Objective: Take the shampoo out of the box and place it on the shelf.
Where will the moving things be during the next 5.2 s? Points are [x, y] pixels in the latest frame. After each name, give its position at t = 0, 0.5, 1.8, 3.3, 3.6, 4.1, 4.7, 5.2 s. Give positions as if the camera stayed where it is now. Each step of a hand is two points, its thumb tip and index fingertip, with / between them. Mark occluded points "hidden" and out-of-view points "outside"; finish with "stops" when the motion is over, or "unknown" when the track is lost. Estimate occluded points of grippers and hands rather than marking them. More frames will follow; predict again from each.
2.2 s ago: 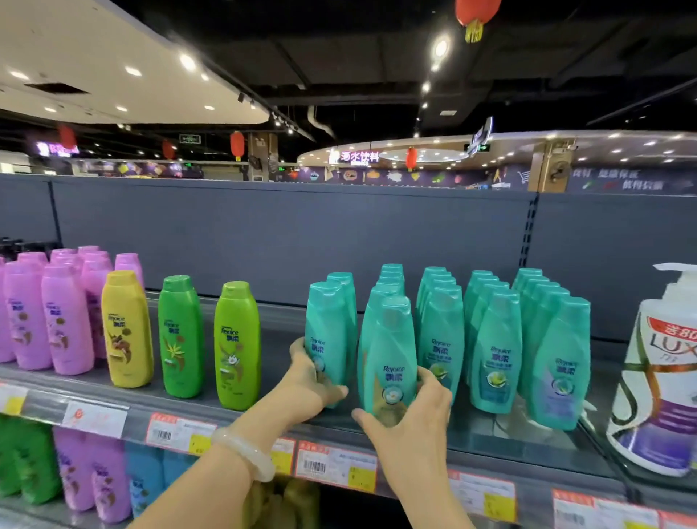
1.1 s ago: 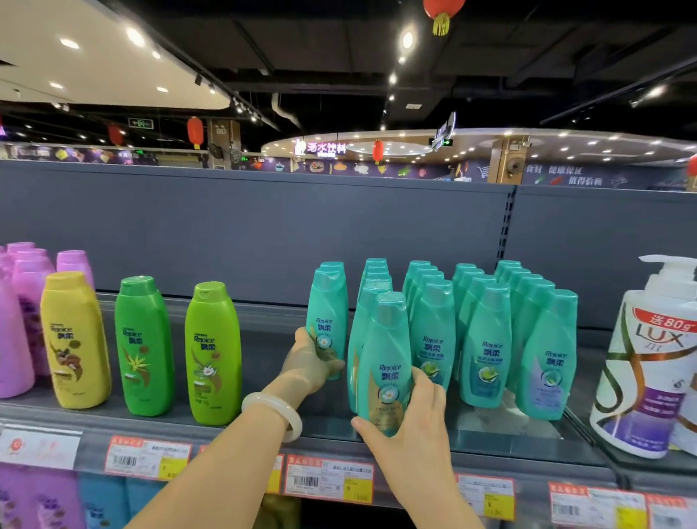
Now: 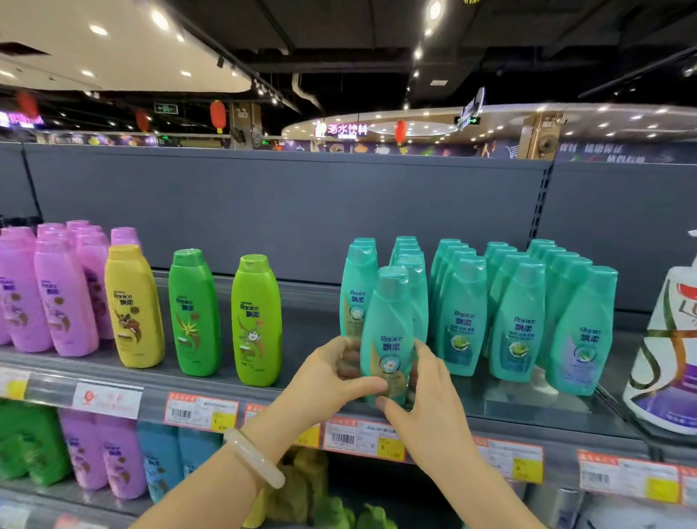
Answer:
teal shampoo bottle with gold label: [388, 336] [350, 312] [356, 307] stops
teal shampoo bottle with gold label: [416, 303] [405, 317] stops
left hand: [385, 382]/[376, 349] [347, 349]/[339, 326] [360, 347]/[352, 316] [270, 514]/[260, 470] outside outside outside outside
right hand: [375, 395]/[405, 332] [386, 370]/[440, 322] [388, 368]/[417, 345] outside/[273, 491] outside outside outside outside

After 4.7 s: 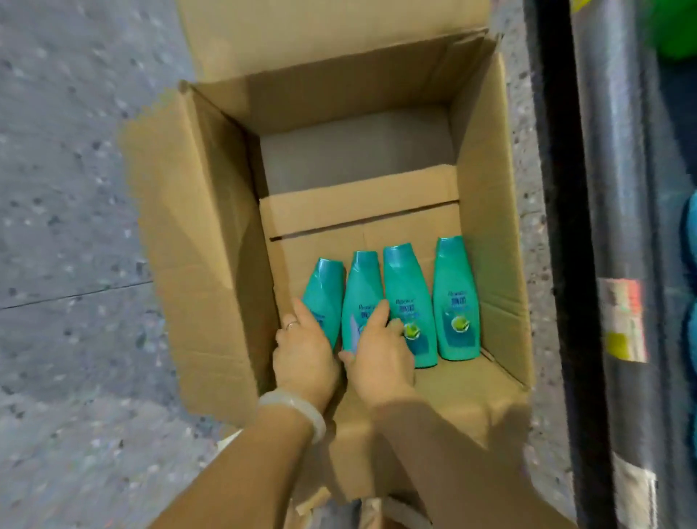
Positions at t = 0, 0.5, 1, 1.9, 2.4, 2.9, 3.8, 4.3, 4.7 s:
teal shampoo bottle with purple label: [322, 303] [295, 238] hidden hidden hidden hidden hidden hidden hidden
teal shampoo bottle with purple label: [363, 303] [403, 258] hidden hidden hidden hidden hidden hidden hidden
left hand: [339, 346]/[294, 295] [331, 311]/[283, 245] unknown
right hand: [342, 345]/[388, 294] [372, 321]/[422, 253] unknown

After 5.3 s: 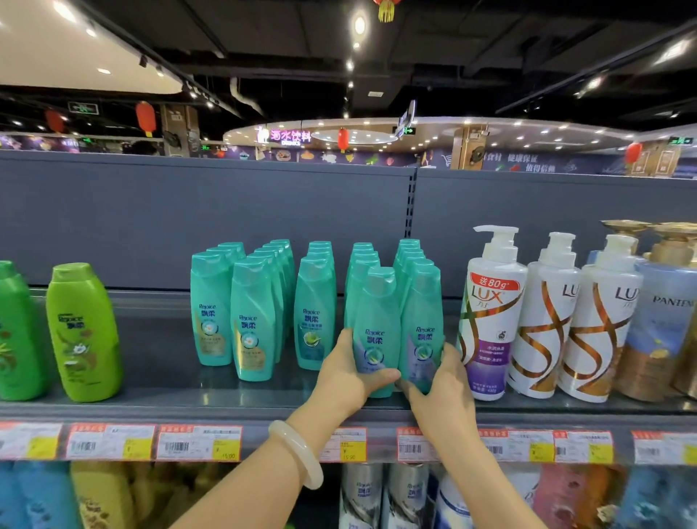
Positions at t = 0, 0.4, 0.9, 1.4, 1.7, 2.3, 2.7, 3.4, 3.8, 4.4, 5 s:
left hand: [397, 374]/[372, 343] [395, 369]/[367, 343] [389, 364]/[357, 344] [389, 361]/[352, 339] [386, 362]/[346, 336] [377, 377]/[341, 343] [377, 375]/[339, 354] outside outside outside outside
right hand: [402, 377]/[437, 340] [404, 378]/[438, 339] [403, 378]/[437, 340] [406, 378]/[440, 339] [406, 383]/[438, 340] [405, 379]/[440, 343] [405, 378]/[441, 347] outside outside outside outside

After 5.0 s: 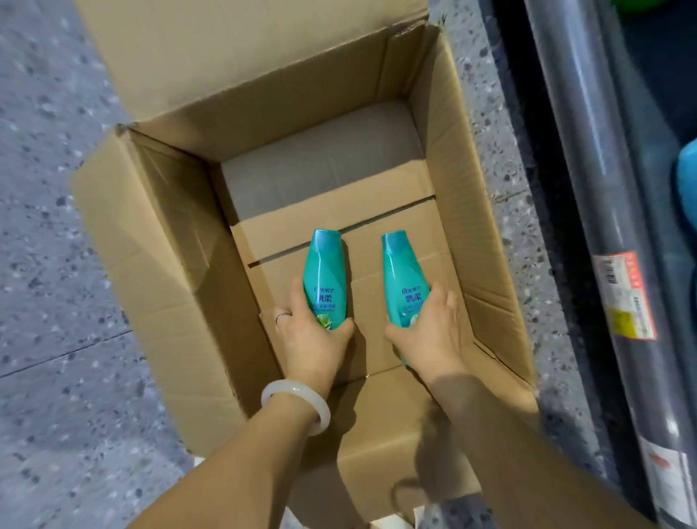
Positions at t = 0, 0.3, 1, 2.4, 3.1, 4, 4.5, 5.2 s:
teal shampoo bottle with lime label: [325, 284] [314, 148] hidden hidden hidden hidden hidden hidden
teal shampoo bottle with lime label: [405, 284] [457, 192] hidden hidden hidden hidden hidden hidden
left hand: [350, 316]/[303, 271] [382, 235]/[285, 123] unknown
right hand: [385, 326]/[427, 279] [382, 258]/[480, 182] unknown

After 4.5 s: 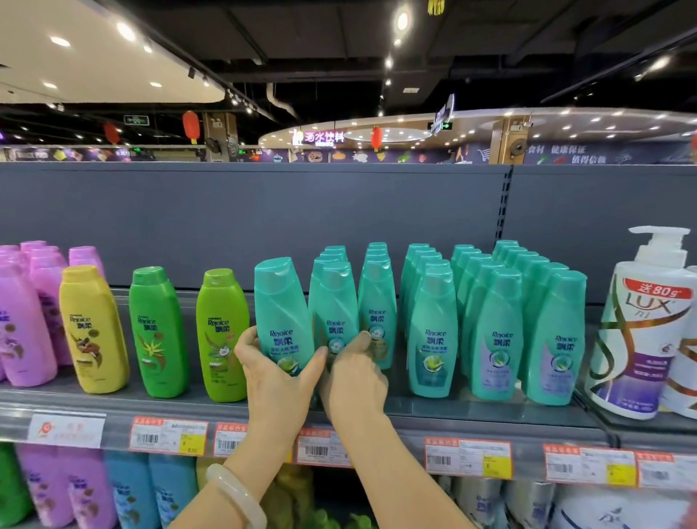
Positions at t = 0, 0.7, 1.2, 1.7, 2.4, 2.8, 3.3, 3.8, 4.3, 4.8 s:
teal shampoo bottle with gold label: [335, 322] [338, 315] [328, 324] [328, 324] [328, 324] [328, 324] [328, 324] [330, 326] [328, 334] [329, 332]
teal shampoo bottle with lime label: [283, 321] [307, 319] [363, 321] [375, 332] [382, 328] stops
left hand: [324, 351]/[268, 324] [350, 352]/[292, 322] [403, 354]/[347, 320] [415, 364]/[349, 325] [407, 371]/[361, 348] [407, 370]/[362, 355] [350, 307]/[309, 276] [335, 330]/[319, 316] [333, 335]/[321, 316] [332, 349]/[321, 330]
right hand: [328, 345]/[369, 324] [352, 377]/[358, 325] [421, 383]/[396, 367] [420, 387]/[451, 366] [419, 370]/[459, 349] [421, 375]/[459, 352] [434, 292]/[450, 254] [416, 293]/[418, 267] [419, 293]/[424, 276] [364, 283]/[375, 258]

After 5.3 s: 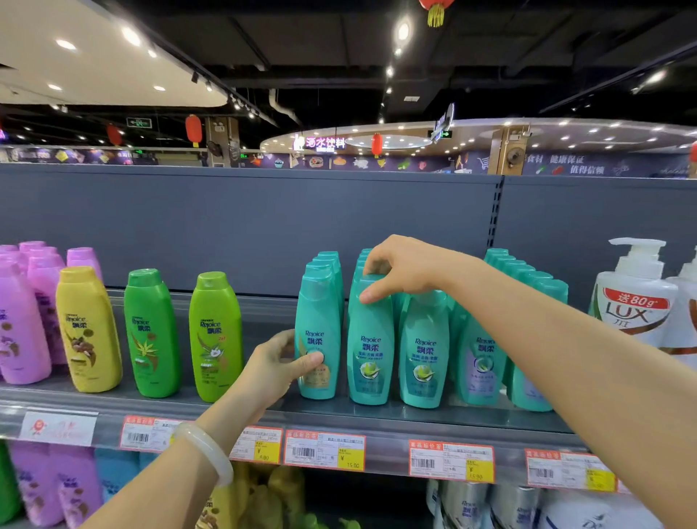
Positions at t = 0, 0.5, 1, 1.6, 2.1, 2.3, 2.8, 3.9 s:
teal shampoo bottle with gold label: [317, 336] [345, 332] stops
teal shampoo bottle with purple label: [480, 348] [489, 342] [496, 348] [501, 351] [499, 354] [498, 354] [495, 353] [490, 354]
teal shampoo bottle with purple label: [531, 365] [531, 365] [531, 365] [545, 347] [553, 350] [556, 352] [554, 354] [549, 367]
teal shampoo bottle with lime label: [370, 340] [418, 330] [418, 330] [418, 330] [418, 330] [418, 330] [418, 330] [385, 346]
teal shampoo bottle with lime label: [424, 346] [424, 346] [425, 344] [429, 363] [429, 363] [429, 363] [429, 363] [426, 344]
left hand: [320, 352]/[314, 332] [366, 295]/[356, 278] [446, 292]/[440, 268] [513, 303]/[494, 259] [514, 306]/[504, 270] [513, 304]/[504, 269] [516, 309]/[503, 259] [385, 279]/[379, 260]
right hand: [355, 297]/[362, 274] [485, 302]/[482, 279] [482, 307]/[478, 280] [544, 305]/[532, 275] [539, 305]/[536, 287] [541, 305]/[535, 289] [543, 308]/[532, 289] [409, 298]/[411, 280]

